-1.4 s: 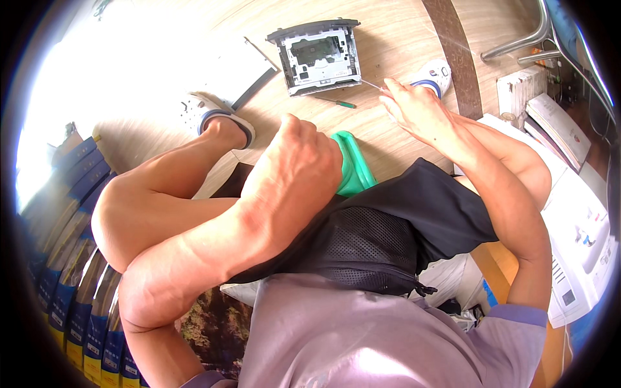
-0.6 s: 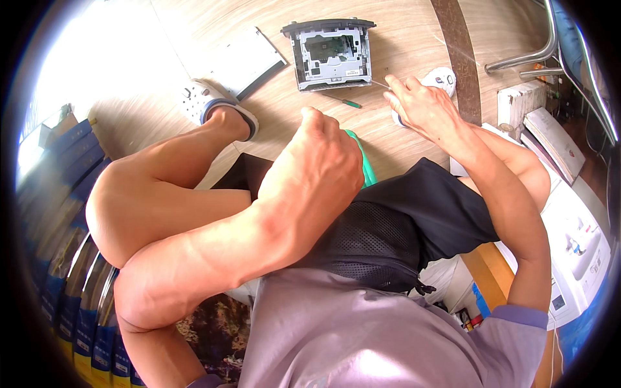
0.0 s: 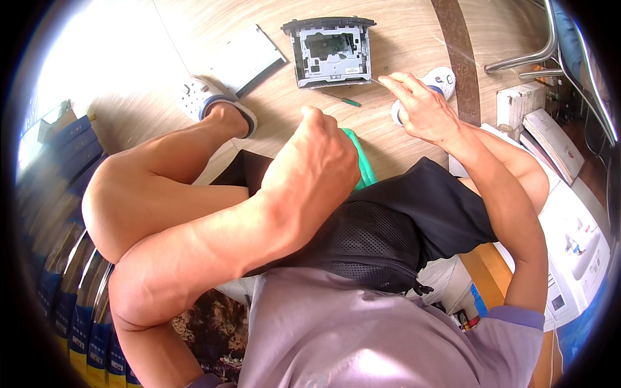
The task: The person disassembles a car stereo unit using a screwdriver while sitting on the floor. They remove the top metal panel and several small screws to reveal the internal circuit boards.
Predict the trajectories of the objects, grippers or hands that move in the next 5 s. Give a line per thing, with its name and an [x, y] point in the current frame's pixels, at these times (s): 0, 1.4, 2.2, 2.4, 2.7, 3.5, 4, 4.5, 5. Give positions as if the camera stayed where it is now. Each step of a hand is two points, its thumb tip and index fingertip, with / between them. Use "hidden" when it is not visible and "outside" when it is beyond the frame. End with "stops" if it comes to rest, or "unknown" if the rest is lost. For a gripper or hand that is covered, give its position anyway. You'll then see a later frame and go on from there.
red-handled screwdriver: [384, 84] [388, 85] [404, 83] [424, 108] [413, 110] [397, 129] [389, 129] [379, 125] [377, 125]
left hand: [323, 163]/[322, 148] [324, 164]/[322, 149] [321, 166]/[320, 153] [316, 173]/[315, 160] [319, 191]/[320, 175] [324, 176]/[318, 164] [216, 66]/[208, 67] [231, 65]/[218, 48] [235, 65]/[217, 50]
right hand: [400, 99]/[390, 82] [401, 98]/[389, 81] [416, 80]/[411, 67] [433, 67]/[427, 60] [378, 59]/[387, 65] [370, 69]/[380, 75] [369, 72]/[376, 75] [387, 75]/[385, 82] [373, 73]/[383, 72]

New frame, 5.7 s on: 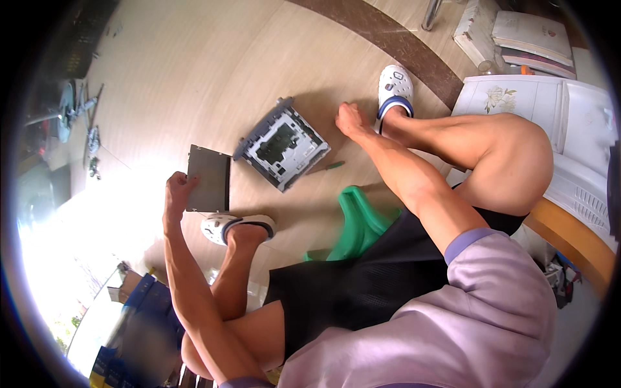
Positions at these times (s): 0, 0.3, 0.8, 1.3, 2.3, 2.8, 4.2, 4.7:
red-handled screwdriver: [370, 165] [368, 165] [366, 166] [361, 182] [361, 136] [361, 115] [347, 120] [361, 111]
gray metal cover panel: [208, 179] [199, 96] [322, 58] [333, 77] stops
left hand: [196, 176]/[188, 185] [211, 106]/[201, 106] [312, 65]/[317, 62] [324, 93]/[328, 89] [291, 260]/[288, 236] [266, 270]/[260, 246] [285, 237]/[286, 216] [284, 234]/[284, 224]
right hand: [339, 116]/[342, 114] [339, 120]/[340, 119] [341, 123]/[344, 121] [344, 139]/[345, 137] [315, 110]/[316, 111] [337, 88]/[334, 91] [328, 86]/[328, 90] [341, 78]/[340, 78]

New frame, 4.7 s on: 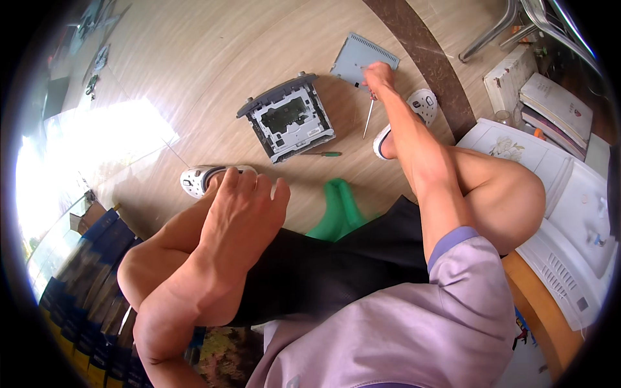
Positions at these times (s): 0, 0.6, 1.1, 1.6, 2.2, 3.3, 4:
red-handled screwdriver: [372, 108] [379, 160] [373, 160] [370, 137] [365, 108] [390, 162] hidden
left hand: [269, 201]/[272, 190] [272, 212]/[273, 209] [272, 209]/[272, 206] [271, 208]/[273, 204] [273, 206]/[273, 201] [283, 241]/[282, 235] [280, 239]/[282, 228]
right hand: [366, 71]/[364, 71] [350, 114]/[356, 106] [351, 117]/[352, 114] [346, 127]/[349, 122] [365, 73]/[366, 73] [334, 112]/[339, 111] [334, 122]/[341, 119]

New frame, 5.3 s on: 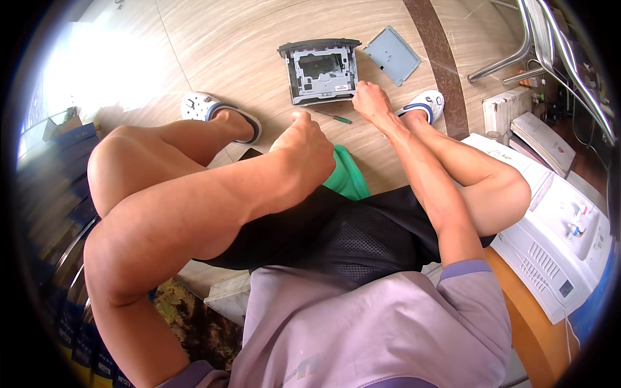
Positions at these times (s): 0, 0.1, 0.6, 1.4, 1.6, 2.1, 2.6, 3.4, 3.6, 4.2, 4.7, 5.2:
left hand: [296, 167]/[294, 164] [298, 165]/[296, 162] [299, 158]/[296, 156] [295, 159]/[292, 156] [295, 158]/[292, 155] [295, 158]/[292, 157] [294, 157]/[292, 155] [295, 155]/[292, 154] [295, 155]/[292, 154] [294, 157]/[291, 155] [296, 154]/[293, 151] [296, 155]/[294, 151]

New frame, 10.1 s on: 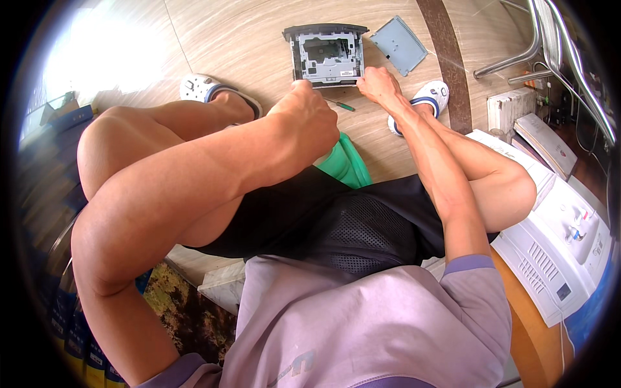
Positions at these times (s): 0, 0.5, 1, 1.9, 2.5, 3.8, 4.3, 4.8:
left hand: [298, 139]/[296, 137] [299, 138]/[296, 138] [297, 138]/[295, 136] [303, 133]/[300, 131] [306, 131]/[307, 125] [307, 122]/[306, 119] [308, 127]/[305, 124] [312, 133]/[310, 129]
right hand: [360, 80]/[368, 81] [364, 79]/[368, 81] [365, 81]/[365, 81] [362, 81]/[366, 82] [358, 85]/[358, 82] [354, 81]/[359, 82] [357, 87]/[358, 87] [388, 58]/[387, 65]

